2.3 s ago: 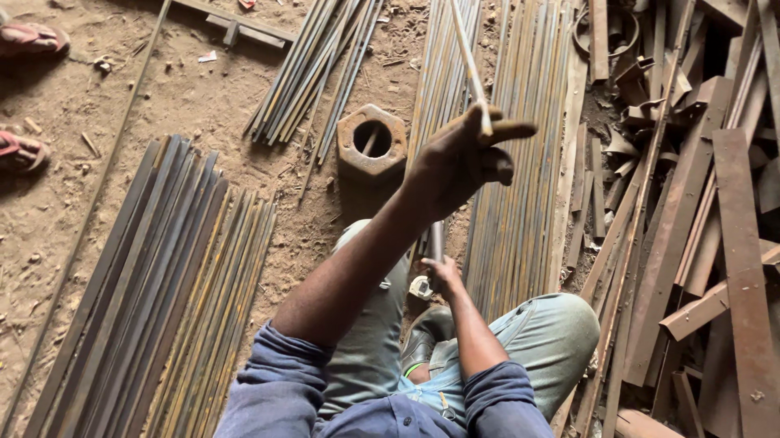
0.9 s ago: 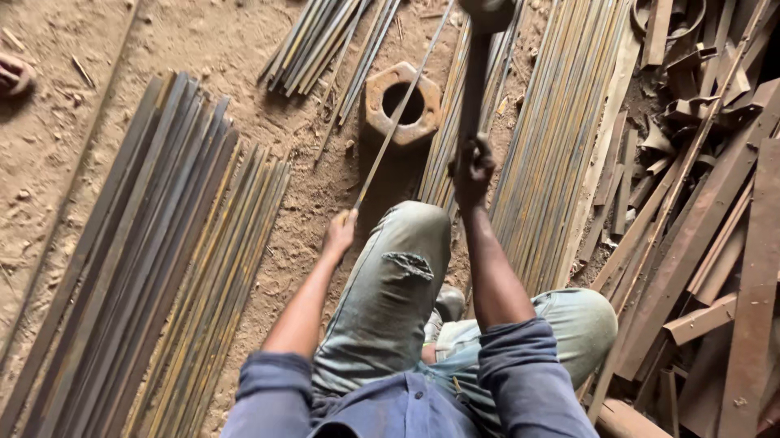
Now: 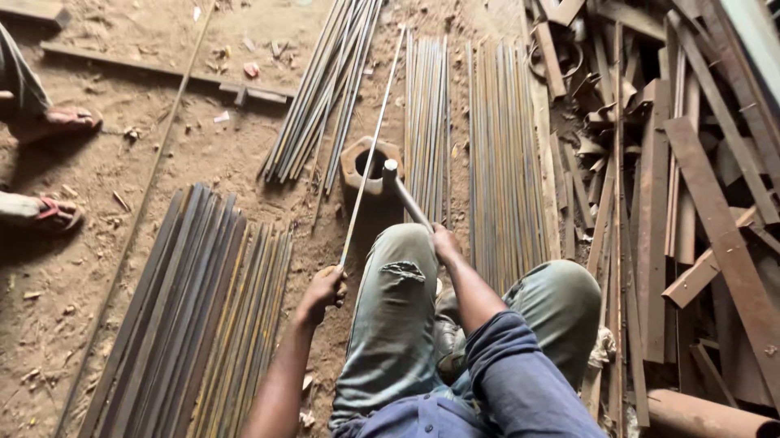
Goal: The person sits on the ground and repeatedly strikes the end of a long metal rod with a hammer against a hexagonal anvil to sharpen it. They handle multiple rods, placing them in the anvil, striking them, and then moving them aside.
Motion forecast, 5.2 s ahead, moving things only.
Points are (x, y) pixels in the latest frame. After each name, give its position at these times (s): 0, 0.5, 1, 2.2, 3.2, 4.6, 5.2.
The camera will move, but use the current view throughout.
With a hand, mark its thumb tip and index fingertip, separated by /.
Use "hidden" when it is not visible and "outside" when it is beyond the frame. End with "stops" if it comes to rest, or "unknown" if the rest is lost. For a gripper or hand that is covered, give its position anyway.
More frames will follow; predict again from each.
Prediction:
long thin square metal rod: (374, 144) (401, 109) (443, 63) (392, 147) (378, 159) (358, 187) (415, 145)
long-handled metal hammer: (407, 200) (411, 197) (401, 186) (415, 198) (430, 131) (403, 197) (393, 189)
left hand: (342, 266)/(346, 279) (383, 210)/(397, 225) (446, 162)/(472, 180) (386, 196)/(394, 209) (359, 234)/(363, 239) (347, 246)/(351, 253) (407, 193)/(423, 174)
right hand: (421, 233)/(430, 224) (424, 220)/(432, 223) (425, 231)/(429, 229) (429, 230)/(433, 247) (434, 188)/(433, 198) (416, 228)/(421, 235) (414, 234)/(420, 237)

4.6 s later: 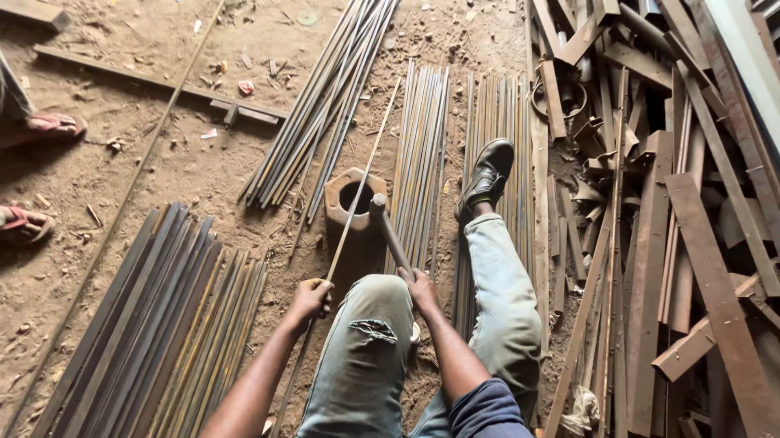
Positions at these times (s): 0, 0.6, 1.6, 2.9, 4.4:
long thin square metal rod: (347, 225) (398, 204) (410, 204) (431, 167) (363, 187)
long-handled metal hammer: (391, 237) (382, 228) (379, 224) (388, 225) (411, 223)
left hand: (330, 283)/(334, 290) (384, 252)/(404, 231) (404, 244)/(417, 216) (427, 180)/(453, 195) (341, 255)/(344, 262)
right hand: (400, 270)/(406, 275) (398, 274)/(404, 277) (397, 278)/(403, 284) (404, 281)/(408, 288) (422, 264)/(419, 284)

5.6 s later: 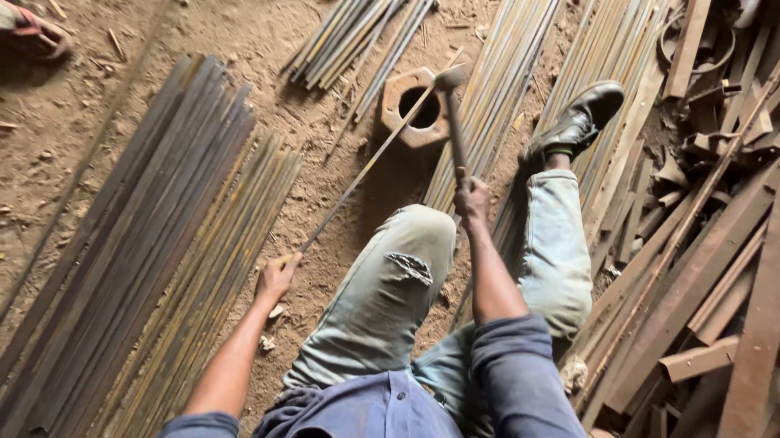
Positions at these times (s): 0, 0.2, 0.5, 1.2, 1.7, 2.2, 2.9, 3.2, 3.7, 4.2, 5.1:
long thin square metal rod: (345, 197) (351, 200) (334, 207) (417, 121) (489, 75) (633, 33) (480, 65) (429, 107) (446, 104) (442, 105) (371, 188)
long-handled metal hammer: (456, 128) (514, 94) (455, 118) (455, 178) (451, 174) (447, 157) (448, 174) (448, 172) (448, 180) (487, 149) (502, 117)
left hand: (300, 260)/(299, 265) (292, 275)/(290, 279) (272, 284)/(270, 287) (375, 186)/(377, 176) (422, 189)/(413, 202) (611, 112)/(633, 147) (408, 165)/(400, 184) (333, 228)/(327, 246) (385, 176)/(375, 177) (373, 180)/(368, 175) (304, 262)/(304, 256)
right hand: (469, 171)/(461, 183) (491, 165)/(474, 170) (461, 163)/(461, 181) (450, 222)/(464, 223) (446, 222)/(456, 222) (447, 218)/(455, 220) (447, 216)/(460, 211) (450, 225)/(458, 215) (448, 232)/(457, 221) (464, 205)/(467, 208) (494, 172)/(486, 173)

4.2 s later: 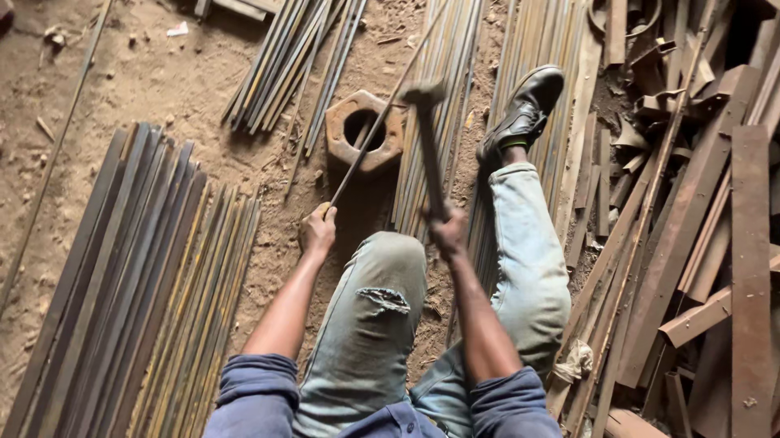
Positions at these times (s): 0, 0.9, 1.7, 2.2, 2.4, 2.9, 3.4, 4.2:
long thin square metal rod: (380, 119) (334, 216) (374, 116) (415, 93) (460, 79) (505, 58) (389, 112) (387, 110)
long-handled metal hammer: (430, 152) (433, 119) (410, 184) (409, 182) (399, 159) (399, 166) (411, 180) (410, 187)
left hand: (333, 207)/(328, 204) (286, 306)/(285, 299) (339, 204)/(336, 194) (374, 207)/(387, 217) (439, 172)/(465, 186) (508, 110)/(534, 126) (362, 195)/(359, 218) (354, 189)/(355, 191)
right hand: (423, 211)/(428, 213) (440, 174)/(434, 176) (420, 214)/(428, 221) (419, 213)/(423, 221) (420, 214)/(422, 214) (420, 220)/(427, 218) (419, 212)/(419, 226) (419, 219)/(421, 236)

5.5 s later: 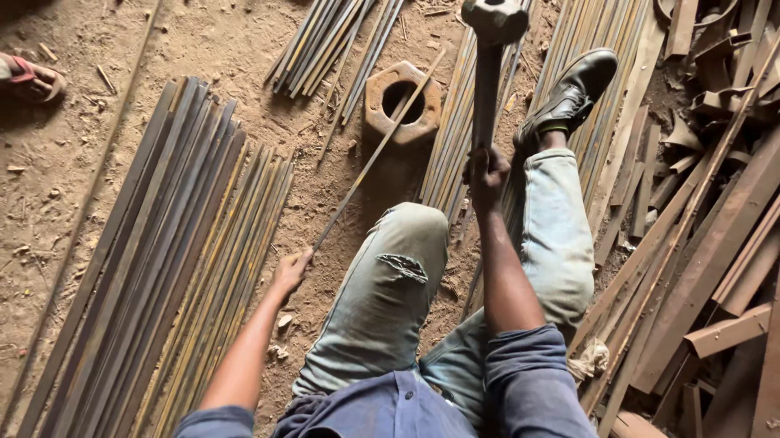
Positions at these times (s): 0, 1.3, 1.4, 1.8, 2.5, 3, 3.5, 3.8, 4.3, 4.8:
long thin square metal rod: (362, 174) outside outside (414, 86) (544, 82) (459, 111) (388, 159) (405, 121) (402, 113) (342, 201)
long-handled metal hammer: (487, 85) (443, 161) (443, 162) (445, 163) (435, 139) (442, 162) (444, 163) (443, 163) (451, 158) (547, 75)
left hand: (313, 249)/(314, 266) outside outside (392, 138)/(399, 126) (539, 109)/(572, 106) (439, 145)/(455, 152) (336, 251)/(333, 277) (378, 178)/(375, 191) (359, 189)/(357, 189) (295, 263)/(285, 290)
right hand: (479, 151)/(469, 160) (445, 193)/(453, 204) (445, 193)/(453, 205) (445, 194)/(455, 203) (446, 199)/(454, 204) (444, 194)/(452, 204) (447, 194)/(454, 206) (445, 199)/(450, 210) (457, 190)/(451, 212) (507, 148)/(489, 144)

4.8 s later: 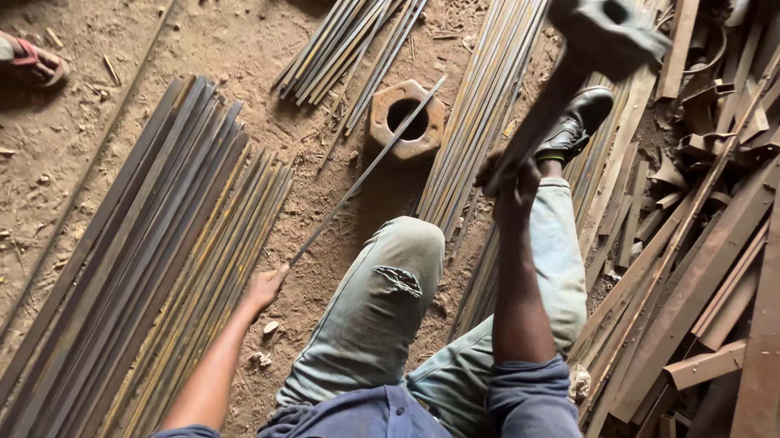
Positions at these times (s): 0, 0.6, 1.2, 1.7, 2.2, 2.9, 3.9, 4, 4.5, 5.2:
long thin square metal rod: (341, 204) (306, 241) (294, 244) (294, 243) (296, 240) (371, 174) (545, 150) (547, 150) (507, 152) (378, 173)
long-handled metal hammer: (551, 103) (517, 76) (490, 98) (454, 124) (441, 128) (451, 166) (451, 142) (450, 143) (449, 132) (485, 130)
left hand: (289, 262)/(277, 287) (266, 282)/(262, 296) (256, 284)/(255, 290) (265, 276)/(256, 283) (261, 284)/(257, 289) (339, 223)/(336, 230) (536, 146)/(572, 130) (539, 145)/(579, 129) (501, 144)/(527, 143) (313, 258)/(313, 262)
right hand: (508, 168)/(491, 162) (501, 144)/(487, 156) (481, 156)/(469, 171) (457, 165)/(458, 178) (455, 160)/(459, 171) (455, 194)/(463, 210) (457, 200)/(469, 192) (455, 200)/(470, 190) (454, 203)/(464, 200) (487, 178)/(475, 195)

